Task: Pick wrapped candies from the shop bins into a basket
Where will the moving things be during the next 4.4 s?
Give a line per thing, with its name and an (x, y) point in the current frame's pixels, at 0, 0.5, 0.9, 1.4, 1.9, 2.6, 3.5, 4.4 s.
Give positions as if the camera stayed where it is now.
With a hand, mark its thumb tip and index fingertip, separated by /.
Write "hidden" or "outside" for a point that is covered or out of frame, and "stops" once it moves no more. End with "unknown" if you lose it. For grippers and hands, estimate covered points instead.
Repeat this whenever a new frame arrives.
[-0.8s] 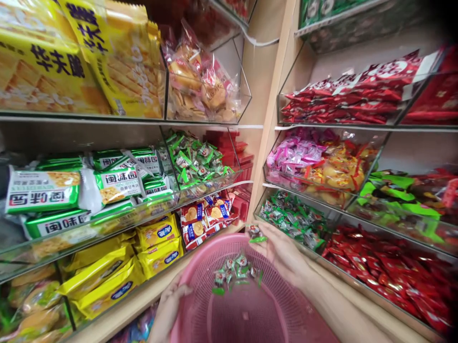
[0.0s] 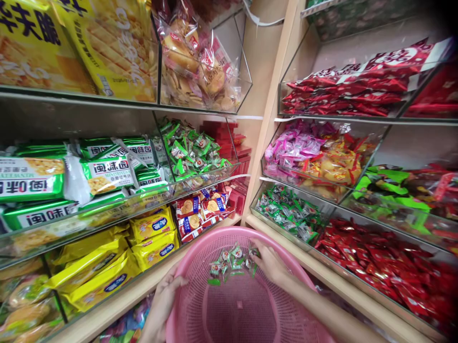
pink plastic basket: (242, 293) (243, 294) (240, 278) (239, 269) (240, 269) (241, 270) (242, 286) (241, 290)
green wrapped candy: hidden hidden hidden hidden (181, 144) (196, 142) (244, 214) (238, 251)
right hand: (256, 257)/(250, 240) (255, 257)/(245, 240) (248, 216)/(241, 208) (181, 155)/(188, 161) (185, 144)/(190, 152) (203, 143)/(208, 151) (261, 219)/(258, 215) (245, 251)/(241, 254)

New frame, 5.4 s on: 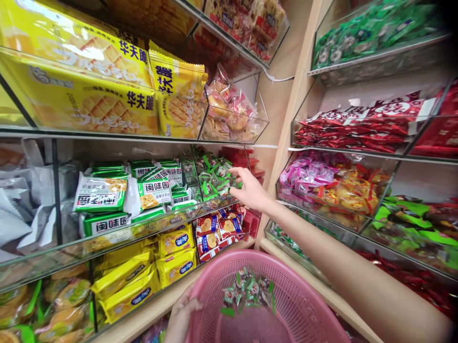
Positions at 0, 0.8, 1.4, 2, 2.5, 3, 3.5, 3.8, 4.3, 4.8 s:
pink plastic basket: (261, 310) (262, 314) (265, 328) (264, 328) (261, 313) (263, 311) (264, 318) (264, 333) (266, 331) (263, 312)
green wrapped candy: hidden (254, 199) (288, 308) (282, 309) (283, 313) (285, 319) (285, 320) (285, 316) hidden hidden
green wrapped candy: hidden hidden hidden hidden hidden hidden (238, 179) (266, 265) (266, 310) hidden
right hand: (233, 189)/(228, 173) (260, 196)/(254, 191) (280, 302)/(286, 310) (279, 298)/(278, 301) (279, 311)/(273, 298) (233, 191)/(224, 180) (248, 174)/(245, 177) (272, 260)/(277, 269) (270, 308)/(278, 311) (273, 287)/(282, 304)

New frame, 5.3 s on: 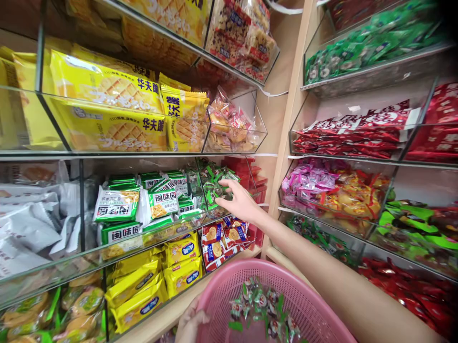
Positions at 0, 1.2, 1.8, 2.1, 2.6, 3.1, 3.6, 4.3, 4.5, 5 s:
pink plastic basket: (268, 314) (272, 336) (273, 336) (272, 329) (267, 308) (267, 307) (266, 308) (273, 332) (274, 342) (271, 337)
green wrapped candy: (220, 190) (272, 283) (276, 295) hidden hidden hidden hidden hidden hidden hidden
green wrapped candy: hidden hidden hidden hidden hidden hidden (232, 182) (274, 241) (283, 275) (272, 281)
right hand: (218, 200)/(219, 184) (274, 276)/(273, 277) (281, 293)/(276, 287) (283, 286)/(283, 295) (271, 229)/(267, 223) (220, 190)/(230, 182) (230, 187)/(236, 176) (282, 242)/(274, 228) (283, 277)/(280, 268) (274, 285)/(271, 272)

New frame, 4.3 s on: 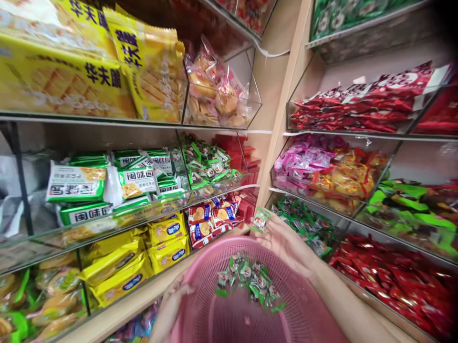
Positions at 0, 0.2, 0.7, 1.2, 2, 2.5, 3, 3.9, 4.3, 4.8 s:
pink plastic basket: (253, 300) (254, 308) (252, 304) (252, 289) (251, 290) (250, 303) (251, 298) (253, 286) (252, 298) (253, 306)
green wrapped candy: (259, 221) (267, 251) (257, 257) hidden hidden hidden hidden hidden hidden hidden
green wrapped candy: hidden hidden hidden hidden (203, 159) (257, 254) hidden hidden hidden hidden
green wrapped candy: hidden hidden hidden hidden hidden hidden hidden (214, 163) (233, 170) (267, 255)
right hand: (267, 221)/(261, 209) (266, 254)/(265, 245) (258, 260)/(256, 249) (244, 201)/(240, 198) (210, 155)/(205, 152) (267, 259)/(262, 259) unknown

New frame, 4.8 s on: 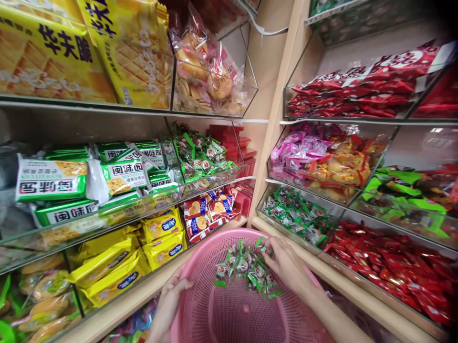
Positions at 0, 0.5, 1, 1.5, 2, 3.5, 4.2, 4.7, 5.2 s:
pink plastic basket: (250, 295) (250, 293) (251, 280) (251, 279) (247, 274) (251, 295) (255, 298) (258, 300) (257, 291)
green wrapped candy: (264, 246) (263, 257) hidden hidden hidden hidden hidden hidden hidden
green wrapped candy: hidden hidden hidden (198, 164) (200, 152) (262, 246) hidden hidden hidden
right hand: (268, 253)/(268, 252) (272, 264)/(268, 261) (264, 246)/(264, 249) (196, 175)/(191, 162) (202, 154)/(199, 148) (257, 247)/(258, 245) (254, 265)/(250, 245) (243, 289)/(239, 286) (240, 289)/(235, 275)

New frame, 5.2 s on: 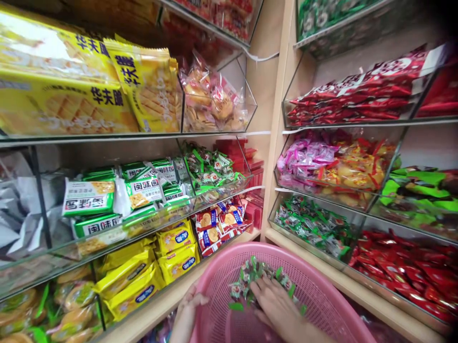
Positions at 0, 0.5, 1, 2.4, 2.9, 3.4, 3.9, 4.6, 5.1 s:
pink plastic basket: (276, 310) (275, 299) (276, 311) (269, 295) (266, 291) (265, 292) (269, 309) (270, 321) (271, 316)
green wrapped candy: hidden hidden hidden hidden (218, 164) (235, 170) (262, 212) (261, 274) (237, 272)
right hand: (258, 308)/(252, 292) (219, 180)/(220, 175) (200, 181)/(206, 170) (253, 207)/(248, 202) (221, 164)/(222, 164) (239, 173)/(246, 175) (270, 223)/(275, 225) (266, 273)/(270, 277) (240, 263)/(239, 272)

